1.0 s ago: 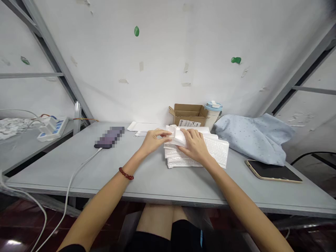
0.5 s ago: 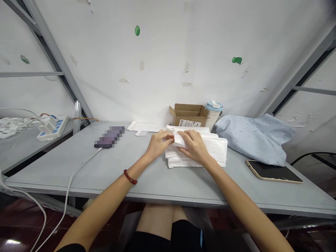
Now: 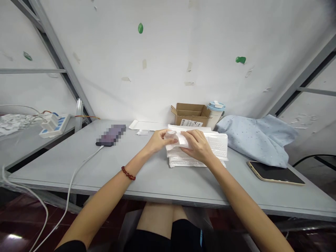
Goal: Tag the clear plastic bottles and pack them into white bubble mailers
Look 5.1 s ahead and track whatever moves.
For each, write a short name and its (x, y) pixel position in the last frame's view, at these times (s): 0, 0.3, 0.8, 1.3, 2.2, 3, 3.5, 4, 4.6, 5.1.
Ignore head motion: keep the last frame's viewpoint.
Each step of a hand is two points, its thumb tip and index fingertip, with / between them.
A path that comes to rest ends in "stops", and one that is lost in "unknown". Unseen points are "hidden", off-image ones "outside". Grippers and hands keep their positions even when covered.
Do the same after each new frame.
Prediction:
white bubble mailer: (198, 143) (196, 138) (188, 134) (190, 138) (195, 136) (199, 136) (199, 134) (195, 131) (194, 126) (194, 128)
left hand: (178, 141)/(177, 135) (178, 143)/(174, 139) (173, 135)/(172, 133) (174, 139)/(174, 134) (168, 124)/(168, 134) (172, 137)/(180, 134) (172, 137)/(178, 138) (175, 129)/(170, 134) (171, 125)/(169, 123) (148, 126)/(152, 126)
right hand: (181, 144)/(180, 133) (180, 144)/(180, 130) (190, 140)/(177, 130) (187, 140)/(177, 132) (188, 140)/(180, 131) (187, 139)/(179, 133) (186, 139)/(178, 133) (186, 136)/(186, 122) (180, 143)/(183, 128) (181, 141)/(182, 132)

